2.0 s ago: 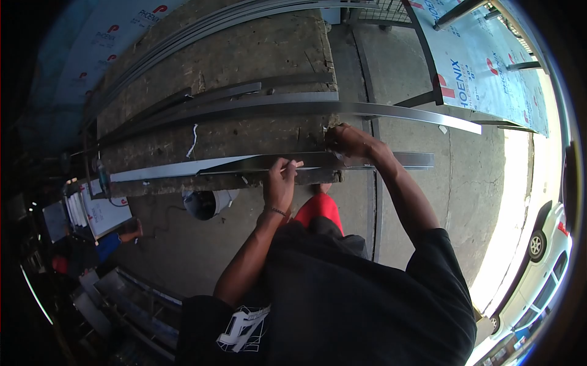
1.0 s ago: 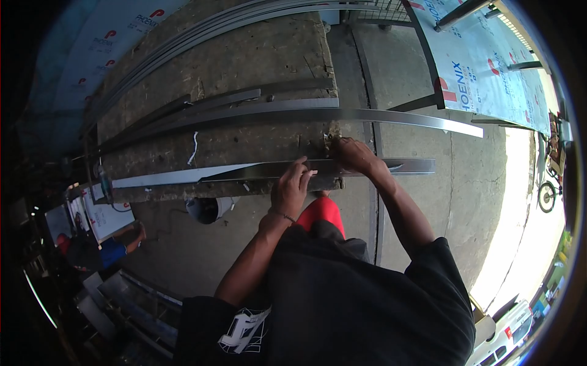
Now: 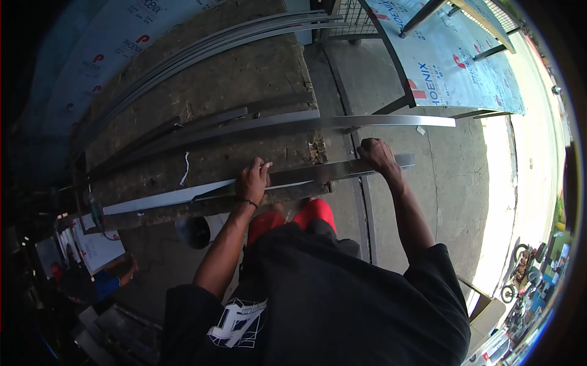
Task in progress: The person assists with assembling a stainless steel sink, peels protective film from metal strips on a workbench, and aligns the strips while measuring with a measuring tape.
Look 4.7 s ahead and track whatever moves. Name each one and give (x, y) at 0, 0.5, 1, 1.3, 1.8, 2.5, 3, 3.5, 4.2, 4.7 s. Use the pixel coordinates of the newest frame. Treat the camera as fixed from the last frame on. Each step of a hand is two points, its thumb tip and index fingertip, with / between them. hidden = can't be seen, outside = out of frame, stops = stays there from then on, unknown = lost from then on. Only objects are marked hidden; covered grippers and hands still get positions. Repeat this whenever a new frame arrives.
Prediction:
steel channel strip with white film: (240, 186) (237, 187) (236, 190) (238, 189) (234, 194) (240, 202) (241, 205) (241, 205) (243, 204) (246, 204)
peeled protective film piece: (360, 151) (354, 157) (359, 153) (357, 156) (343, 223) (384, 193) hidden hidden (341, 191) (374, 195)
small pink cutter: (268, 165) (267, 166) (266, 163) (268, 163) (267, 178) (286, 195) (290, 193) stops
left hand: (268, 160)/(261, 162) (266, 162)/(261, 165) (265, 163)/(260, 165) (266, 165)/(262, 166) (263, 176)/(260, 177) (287, 192)/(281, 192) (288, 189)/(282, 190) (287, 187)/(282, 188) stops
right hand: (361, 144)/(365, 146) (356, 153)/(363, 155) (359, 151)/(366, 154) (358, 149)/(368, 158) (332, 181)/(338, 179) (348, 178)/(351, 176) (325, 197)/(325, 189) (332, 186)/(332, 183) (339, 192)/(344, 185) (377, 163)/(379, 161)

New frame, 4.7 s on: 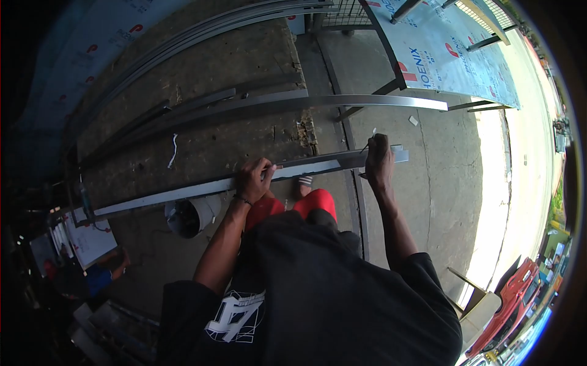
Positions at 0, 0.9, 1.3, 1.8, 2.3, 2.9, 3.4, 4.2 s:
peeled protective film piece: (364, 174) (342, 208) (337, 203) (347, 207) hidden hidden hidden (324, 161)
right hand: (366, 140)/(369, 139) (344, 170)/(345, 173) (343, 167)/(344, 173) (361, 168)/(359, 175) (313, 177)/(307, 166) (311, 176)/(309, 169) (318, 161)/(317, 157) (322, 159)/(328, 154)

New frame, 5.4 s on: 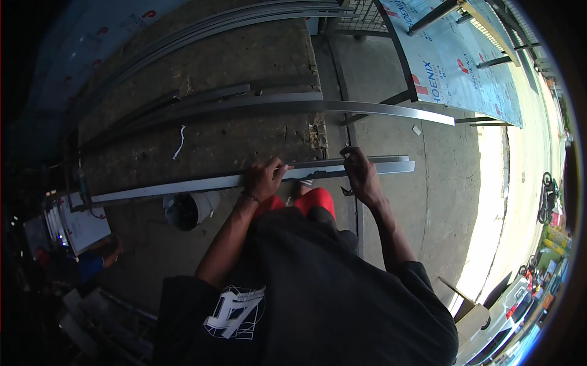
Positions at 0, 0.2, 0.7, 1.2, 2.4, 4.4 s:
small pink cutter: (289, 167) (289, 167) (290, 166) (289, 167) (289, 167) (187, 301)
right hand: (348, 161)/(346, 154) (326, 174)/(327, 168) (328, 175)/(329, 168) (343, 168)/(342, 163) (325, 172)/(321, 165) (294, 148)/(295, 146)

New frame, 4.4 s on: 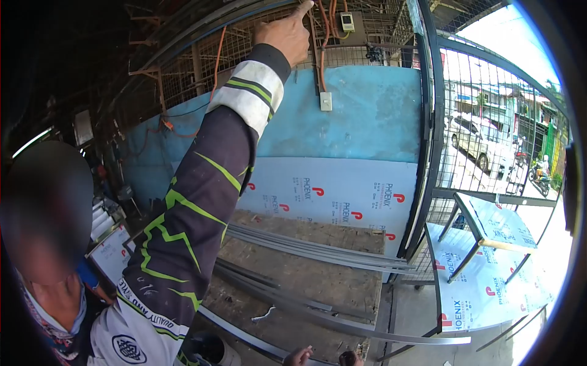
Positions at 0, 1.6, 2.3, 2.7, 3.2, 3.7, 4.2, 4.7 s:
long bare steel strip: (298, 314) (298, 314) (298, 314) (298, 314) (298, 314) (342, 327) (350, 315) (356, 294)
small pink cutter: (309, 349) hidden (247, 348) (320, 333) hidden hidden hidden hidden
left hand: (301, 165)/(307, 163) (195, 340)/(198, 345) (215, 348)/(212, 339) (316, 333)/(316, 331) outside/(399, 356) (346, 143)/(364, 145) (326, 141)/(342, 134) (414, 312)/(409, 306)
right hand: (344, 351)/(345, 350) (232, 358)/(230, 351) (257, 358)/(258, 351) (417, 359)/(421, 353) (434, 344)/(442, 324) (423, 343)/(426, 337) (428, 332)/(431, 327) (420, 299)/(421, 292)

